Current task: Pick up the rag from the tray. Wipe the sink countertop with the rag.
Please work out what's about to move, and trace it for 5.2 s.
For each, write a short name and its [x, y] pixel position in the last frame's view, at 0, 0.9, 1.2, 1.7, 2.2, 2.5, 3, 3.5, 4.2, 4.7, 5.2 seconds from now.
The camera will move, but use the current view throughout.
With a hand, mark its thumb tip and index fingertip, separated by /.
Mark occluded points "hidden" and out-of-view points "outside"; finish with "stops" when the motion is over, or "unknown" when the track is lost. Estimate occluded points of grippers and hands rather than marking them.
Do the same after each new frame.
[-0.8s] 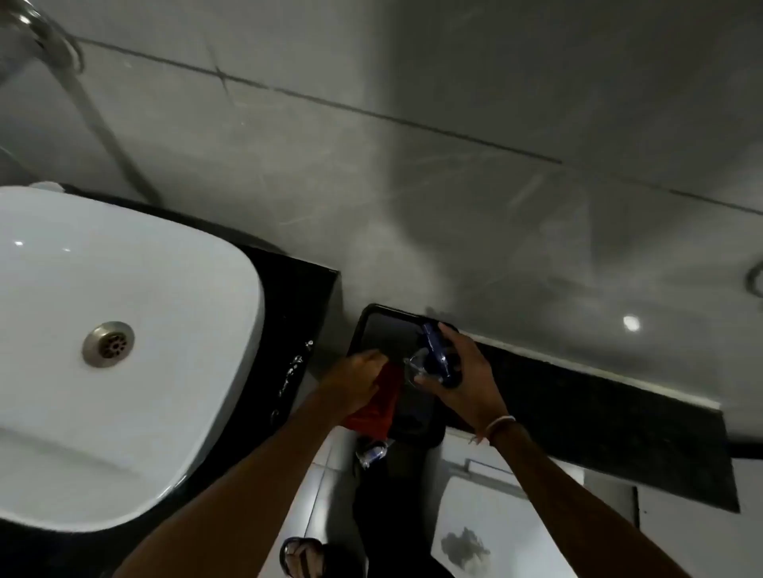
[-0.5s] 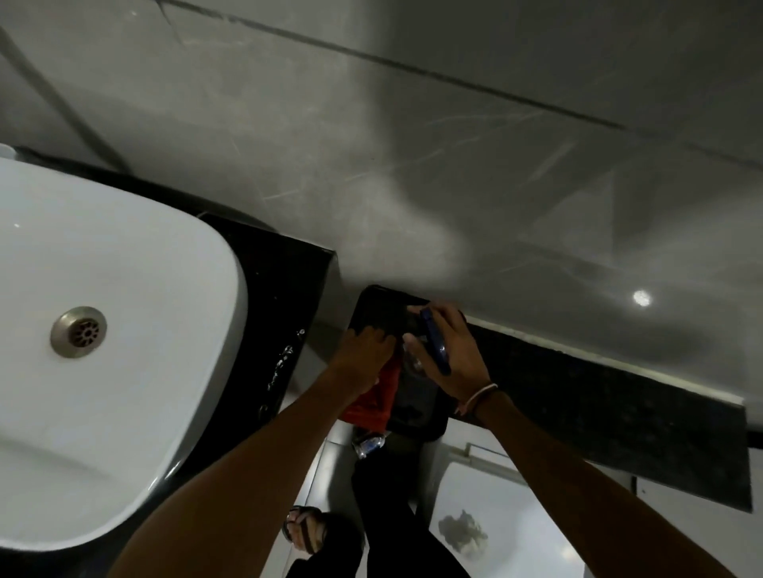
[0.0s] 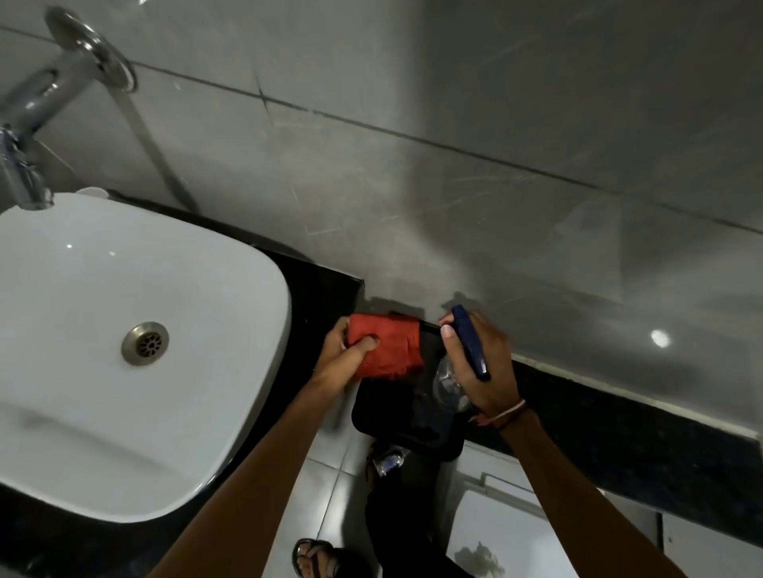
red rag: [385, 346] [387, 336] [383, 345] [385, 356] [380, 342] [327, 299] [328, 315] [217, 546] [335, 334] [176, 566] outside
left hand: [374, 341]/[372, 327] [388, 339]/[373, 320] [387, 351]/[370, 329] [394, 339]/[396, 292] [173, 393]/[171, 354] [118, 469]/[114, 410] [131, 461]/[143, 395] [129, 463]/[134, 398] [132, 468]/[137, 398] [125, 475]/[133, 404] outside
right hand: [446, 322]/[448, 335] [454, 352]/[468, 355] [445, 355]/[466, 339] [447, 322]/[384, 310] [391, 325]/[380, 308] [310, 325]/[317, 293] [314, 323]/[312, 293] outside/[207, 518] [296, 354]/[315, 317] outside/[158, 541] outside/[104, 553]

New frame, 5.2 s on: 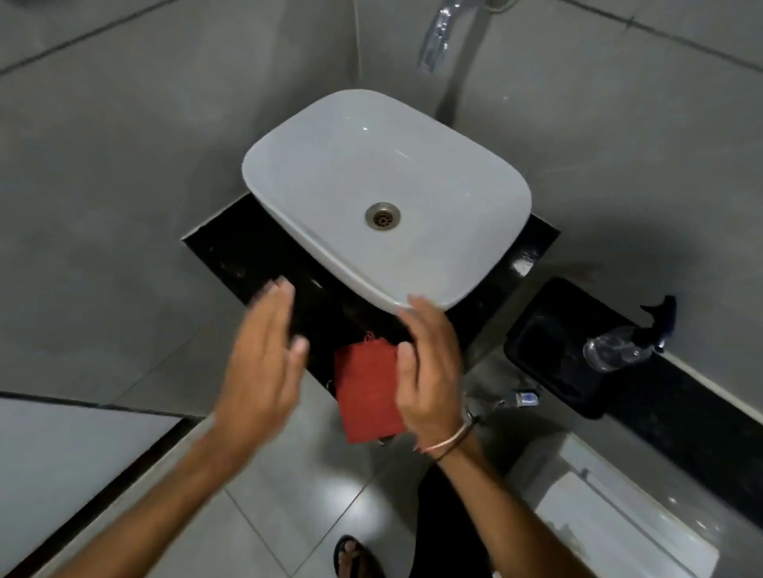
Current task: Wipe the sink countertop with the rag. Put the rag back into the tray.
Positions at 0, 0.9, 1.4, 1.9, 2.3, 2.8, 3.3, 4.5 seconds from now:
red rag: [368, 390] [232, 234] [235, 274] [271, 264] [212, 263] [363, 409] [370, 391] [365, 390]
left hand: [295, 334]/[281, 284] [247, 251]/[246, 228] [259, 289]/[247, 261] [279, 286]/[288, 257] [239, 275]/[221, 254] [393, 428]/[379, 407] [393, 428]/[389, 385] [385, 399]/[378, 357]
right hand: [407, 336]/[401, 305] [354, 294]/[339, 254] [352, 290]/[347, 252] [349, 286]/[346, 250] [349, 290]/[346, 250] [349, 293]/[348, 253] [350, 291]/[347, 249] [383, 279]/[379, 253]

